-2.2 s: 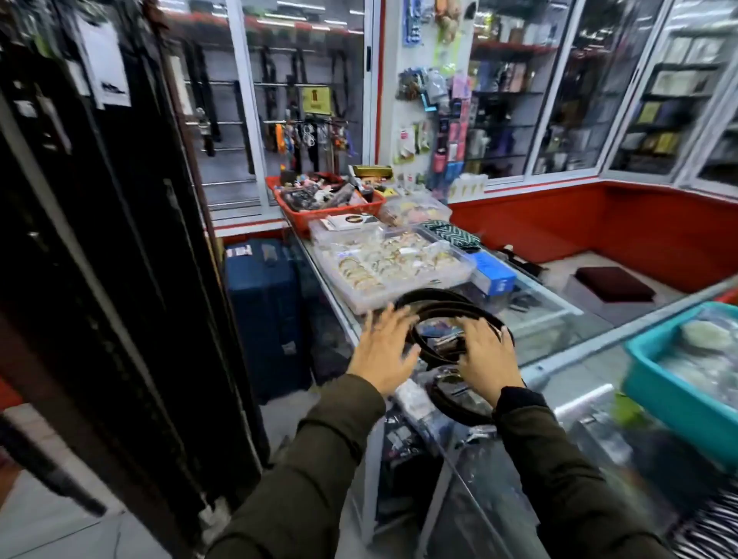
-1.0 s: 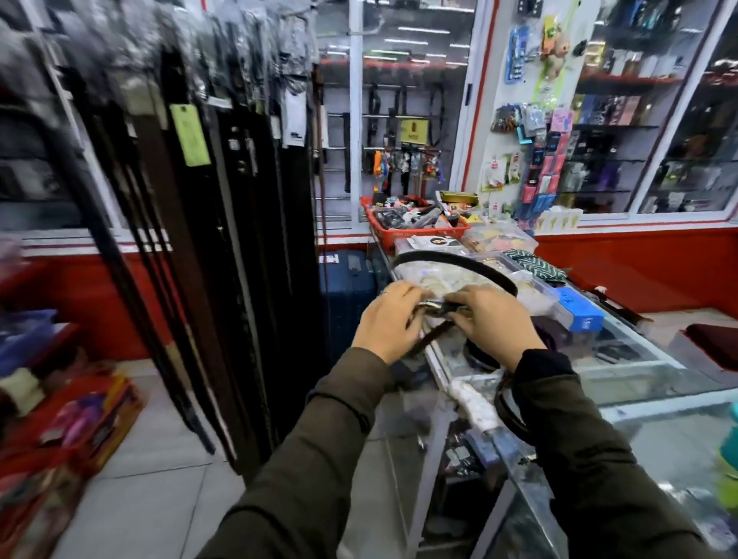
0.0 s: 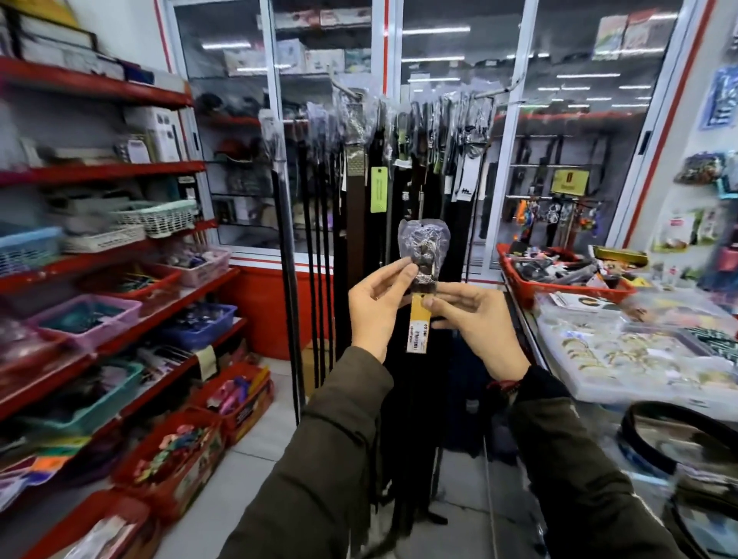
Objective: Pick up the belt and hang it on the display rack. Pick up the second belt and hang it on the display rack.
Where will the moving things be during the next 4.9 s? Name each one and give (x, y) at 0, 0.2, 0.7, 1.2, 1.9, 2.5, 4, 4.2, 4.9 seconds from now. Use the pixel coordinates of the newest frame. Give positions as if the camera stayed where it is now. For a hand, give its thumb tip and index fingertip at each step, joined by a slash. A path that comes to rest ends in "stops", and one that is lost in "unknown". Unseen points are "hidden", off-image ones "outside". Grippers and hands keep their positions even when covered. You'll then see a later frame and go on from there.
dark belt with yellow barcode tag: (415, 386) (377, 350) (355, 278) (348, 273) (350, 299) stops
dark belt with yellow and white tag: (706, 524) (706, 524) (706, 524) (706, 524) (706, 524) (706, 524) (645, 527) (584, 501) (428, 427)
left hand: (412, 270)/(411, 260) (383, 242)/(383, 236) (331, 125)/(332, 123) (334, 129)/(337, 134) (389, 253)/(384, 217) (551, 431)/(545, 393) (572, 423)/(563, 413) (537, 412)/(521, 391) (413, 316)/(409, 306)
right hand: (424, 299)/(425, 285) (397, 257)/(397, 247) (355, 131)/(354, 130) (351, 136)/(351, 138) (423, 245)/(433, 207) (606, 441)/(616, 399) (602, 451)/(597, 439) (550, 425)/(553, 416) (424, 321)/(428, 307)

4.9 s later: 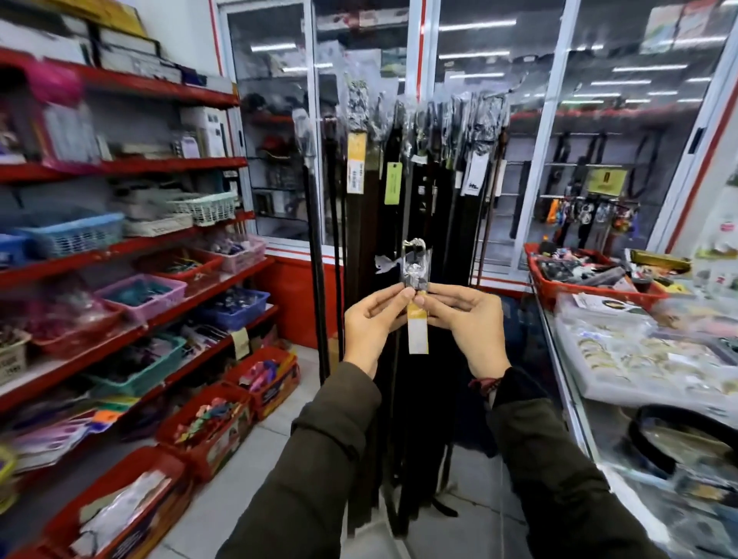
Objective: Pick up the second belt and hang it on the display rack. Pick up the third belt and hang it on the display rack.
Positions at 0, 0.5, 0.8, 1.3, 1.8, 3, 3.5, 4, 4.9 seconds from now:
dark belt with yellow and white tag: (415, 392) (352, 281) (337, 243) (344, 248) (382, 241) stops
black belt with tagged silver buckle: (688, 444) (688, 444) (688, 444) (688, 444) (688, 444) (688, 444) (694, 470) (627, 468) (474, 401)
left hand: (410, 295)/(407, 287) (346, 156)/(344, 148) (336, 103)/(338, 105) (348, 137)/(347, 135) (393, 218)/(390, 186) (691, 472)/(682, 437) (656, 477)/(653, 467) (572, 392)/(570, 369) (481, 262)/(476, 262)
right hand: (418, 300)/(424, 288) (362, 160)/(365, 149) (352, 111)/(359, 98) (368, 144)/(367, 128) (416, 220)/(426, 189) (722, 496)/(726, 458) (698, 503)/(690, 497) (592, 417)/(595, 418) (491, 304)/(495, 287)

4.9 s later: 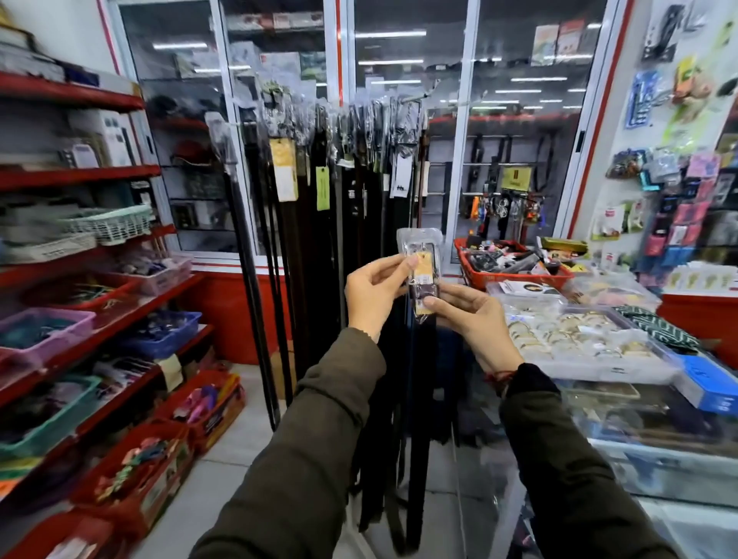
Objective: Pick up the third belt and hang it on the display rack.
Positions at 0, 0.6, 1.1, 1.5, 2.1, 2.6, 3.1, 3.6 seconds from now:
black belt with tagged silver buckle: (421, 398) (425, 279) (421, 259) (424, 255) (413, 259) stops
left hand: (414, 262)/(409, 261) (421, 147)/(415, 140) (430, 130)/(423, 127) (426, 125)/(419, 122) (404, 135)/(398, 122) (405, 176)/(404, 139) (351, 166)/(345, 124) (288, 189)/(280, 151)
right hand: (427, 302)/(430, 284) (438, 161)/(443, 155) (444, 142)/(446, 139) (443, 139)/(445, 134) (448, 155)/(446, 135) (417, 184)/(425, 145) (384, 182)/(395, 144) (289, 206)/(289, 161)

